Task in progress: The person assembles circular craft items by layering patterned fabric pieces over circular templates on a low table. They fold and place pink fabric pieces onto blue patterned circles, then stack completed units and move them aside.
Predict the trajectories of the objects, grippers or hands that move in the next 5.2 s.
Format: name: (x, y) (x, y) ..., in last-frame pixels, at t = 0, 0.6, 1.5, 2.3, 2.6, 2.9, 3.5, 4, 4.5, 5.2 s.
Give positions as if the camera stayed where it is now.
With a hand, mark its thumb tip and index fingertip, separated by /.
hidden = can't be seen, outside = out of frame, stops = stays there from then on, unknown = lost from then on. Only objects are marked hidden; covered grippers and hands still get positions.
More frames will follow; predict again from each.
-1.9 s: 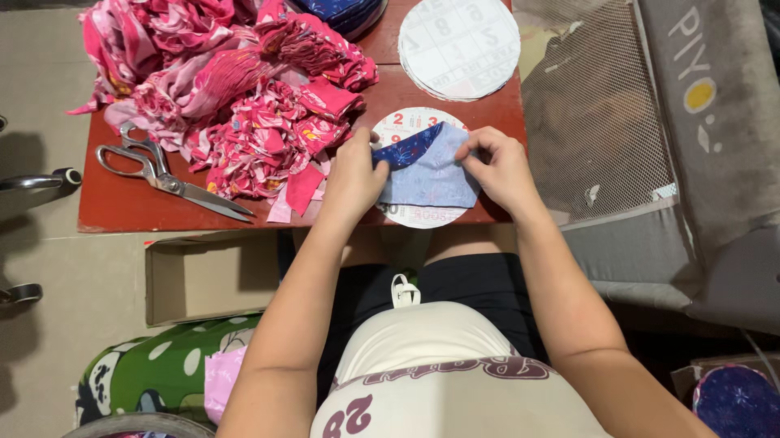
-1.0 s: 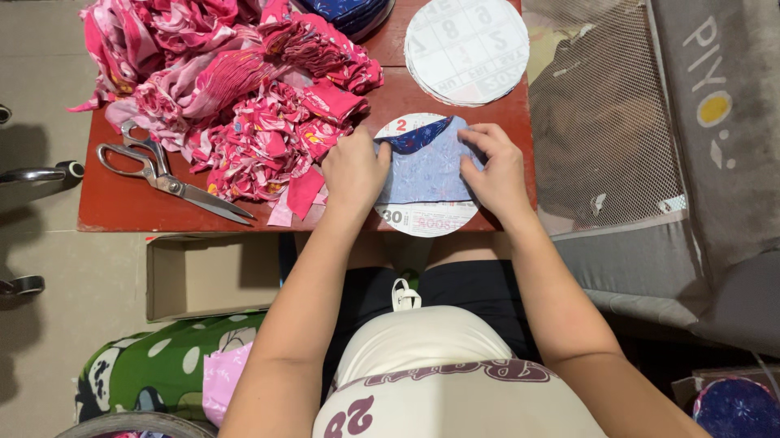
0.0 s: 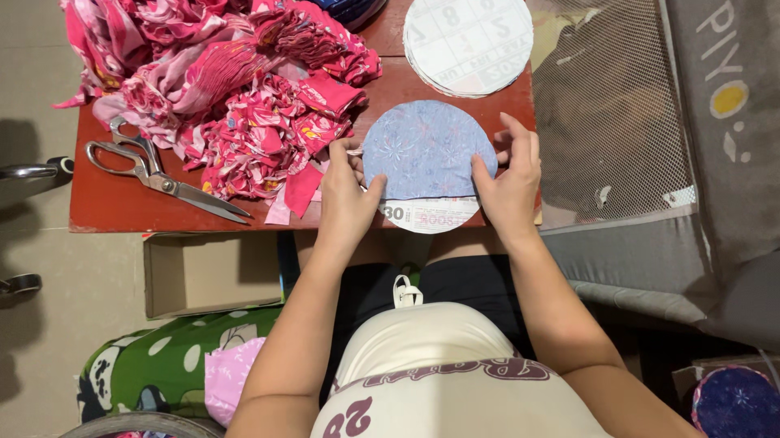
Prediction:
left hand: (382, 177)/(356, 144) (386, 187)/(368, 155) (420, 236)/(427, 218) (419, 235)/(426, 216) (438, 239)/(430, 212) (464, 167)/(470, 131) (466, 185)/(477, 147) (393, 208)/(342, 161) (404, 205)/(393, 158) (445, 168)/(439, 124)
right hand: (477, 158)/(503, 116) (479, 164)/(489, 141) (435, 207)/(437, 196) (436, 210)/(438, 200) (453, 213)/(457, 202) (461, 223)/(470, 212) (444, 234)/(450, 218) (423, 217)/(427, 201) (436, 211)/(441, 193) (449, 180)/(457, 153)

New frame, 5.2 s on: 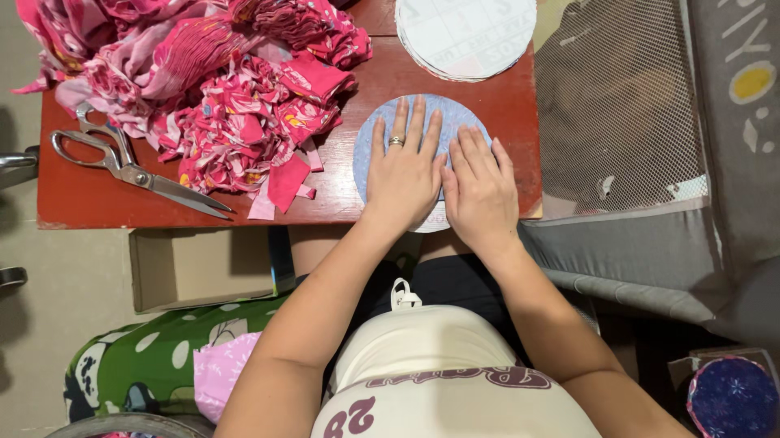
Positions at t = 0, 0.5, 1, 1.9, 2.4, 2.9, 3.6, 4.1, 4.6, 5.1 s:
left hand: (442, 157)/(435, 110) (441, 160)/(434, 115) (443, 175)/(435, 127) (450, 241)/(457, 166) (463, 225)/(449, 170) (429, 161)/(419, 113) (429, 81)/(424, 37) (424, 22)/outside (422, 20)/outside (423, 6)/outside
right hand: (446, 170)/(453, 141) (448, 168)/(455, 144) (450, 173)/(455, 153) (494, 175)/(491, 166) (473, 164)/(470, 154) (432, 152)/(436, 97) (439, 57)/(442, 32) outside outside outside

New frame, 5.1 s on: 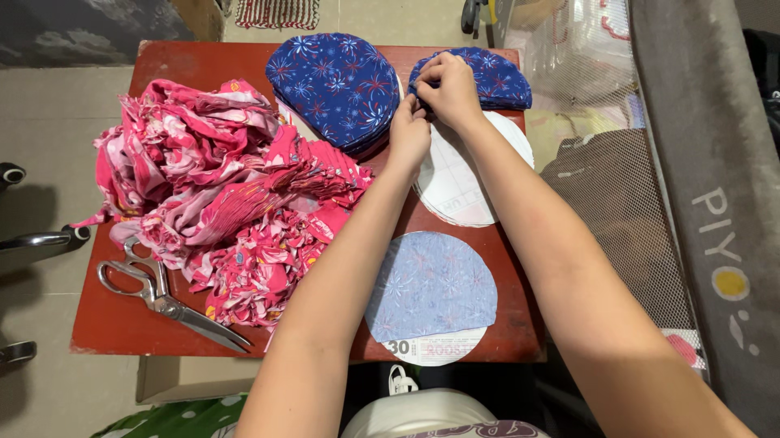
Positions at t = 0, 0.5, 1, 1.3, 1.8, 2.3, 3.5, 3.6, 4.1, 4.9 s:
blue semicircular fabric piece: (478, 78) (479, 77) (479, 56) (509, 63) (465, 220) (427, 286) (417, 304) (417, 303) (418, 298) (417, 296)
left hand: (424, 119)/(418, 85) (427, 108)/(419, 78) (442, 105)/(433, 73) (457, 95)/(463, 73) (474, 173)/(463, 167) (386, 239)/(379, 237) (368, 271)/(348, 269) (369, 270)/(349, 269) (364, 266)/(346, 271) (361, 264)/(342, 271)
right hand: (419, 84)/(419, 80) (425, 75)/(424, 75) (510, 42)/(507, 46) (547, 49)/(541, 51) (483, 152)/(477, 152) (476, 276)/(474, 261) (464, 261)/(472, 238) (465, 259)/(474, 238) (469, 253)/(480, 233) (470, 253)/(483, 228)

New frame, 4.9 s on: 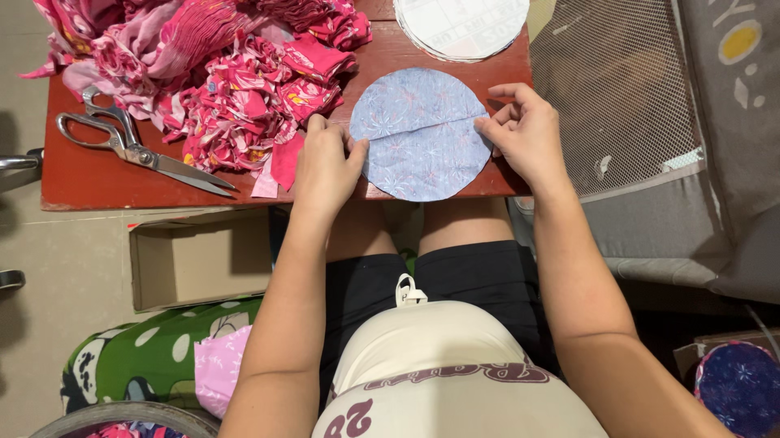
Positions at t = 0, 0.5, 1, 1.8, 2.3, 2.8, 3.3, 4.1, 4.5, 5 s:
blue semicircular fabric piece: (425, 161) (427, 161) (427, 161) (418, 165) (417, 164) (408, 165) (396, 172) (420, 204) stops
bright pink fabric scrap with white print: (318, 60) (318, 60) (318, 60) (318, 60) (318, 60) (318, 60) (318, 60) (316, 59) (318, 64) (344, 51)
left hand: (366, 143)/(347, 153) (364, 144)/(345, 153) (443, 167)/(447, 142) (418, 175)/(401, 129) (414, 177)/(398, 131) (409, 178)/(390, 131) (376, 171)/(361, 128) (330, 119)/(323, 91) (328, 113)/(323, 86) (346, 72)/(342, 49)
right hand: (478, 122)/(492, 95) (478, 121)/(490, 97) (518, 111)/(515, 104) (413, 187)/(434, 130) (407, 185)/(434, 122) (392, 184)/(414, 115) (386, 158)/(391, 106) (335, 82)/(336, 71) (342, 75)/(341, 71) (362, 39)/(358, 49)

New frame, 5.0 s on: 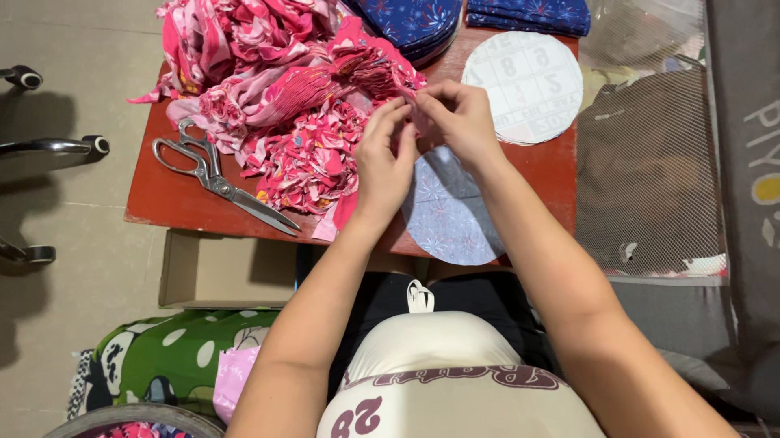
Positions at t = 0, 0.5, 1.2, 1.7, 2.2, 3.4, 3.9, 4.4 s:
bright pink fabric scrap with white print: (414, 112) (459, 202) (459, 225) (451, 211) (445, 216) (456, 214) (457, 216) (459, 221)
left hand: (408, 126)/(408, 106) (449, 188)/(456, 180) (440, 210)/(437, 200) (459, 226)/(458, 200) (446, 214)/(438, 213) (450, 219)/(452, 216) (453, 222)/(454, 220) (453, 223)/(451, 224)
right hand: (424, 97)/(417, 103) (466, 187)/(474, 148) (468, 215)/(471, 199) (476, 207)/(475, 191) (459, 221)/(462, 208) (471, 220)/(465, 213) stops

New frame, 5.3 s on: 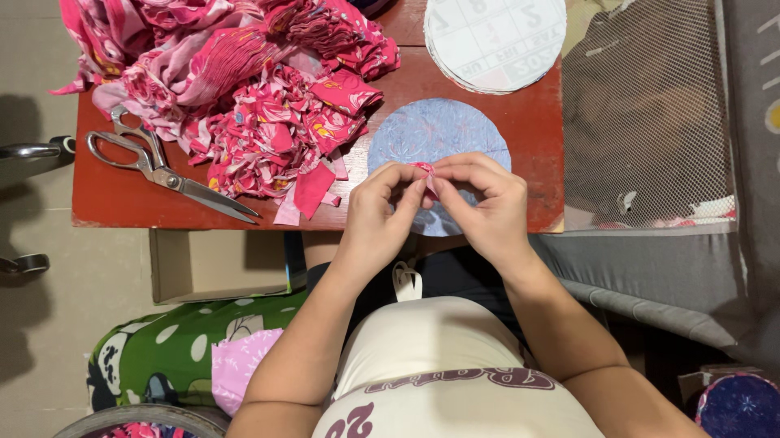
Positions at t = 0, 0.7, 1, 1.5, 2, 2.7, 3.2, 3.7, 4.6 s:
bright pink fabric scrap with white print: (427, 175) (422, 176) (422, 176) (416, 173) (389, 124) (393, 149) (426, 179) (421, 174) (408, 156)
pale pink fabric scrap: hidden hidden hidden hidden (369, 149) (335, 77) stops
left hand: (422, 183)/(427, 181) (423, 185)/(419, 182) (422, 184)/(418, 182) (416, 180)/(414, 180) (351, 154)/(354, 146) (387, 165)/(364, 136) (416, 180)/(404, 148) (403, 167)/(393, 164) (392, 158)/(376, 154)
right hand: (437, 181)/(434, 172) (437, 180)/(428, 176) (437, 182)/(426, 173) (428, 179)/(422, 173) (407, 101)/(398, 108) (398, 153)/(391, 140) (442, 161)/(435, 162) (428, 146)/(428, 146) (419, 129)/(425, 105)

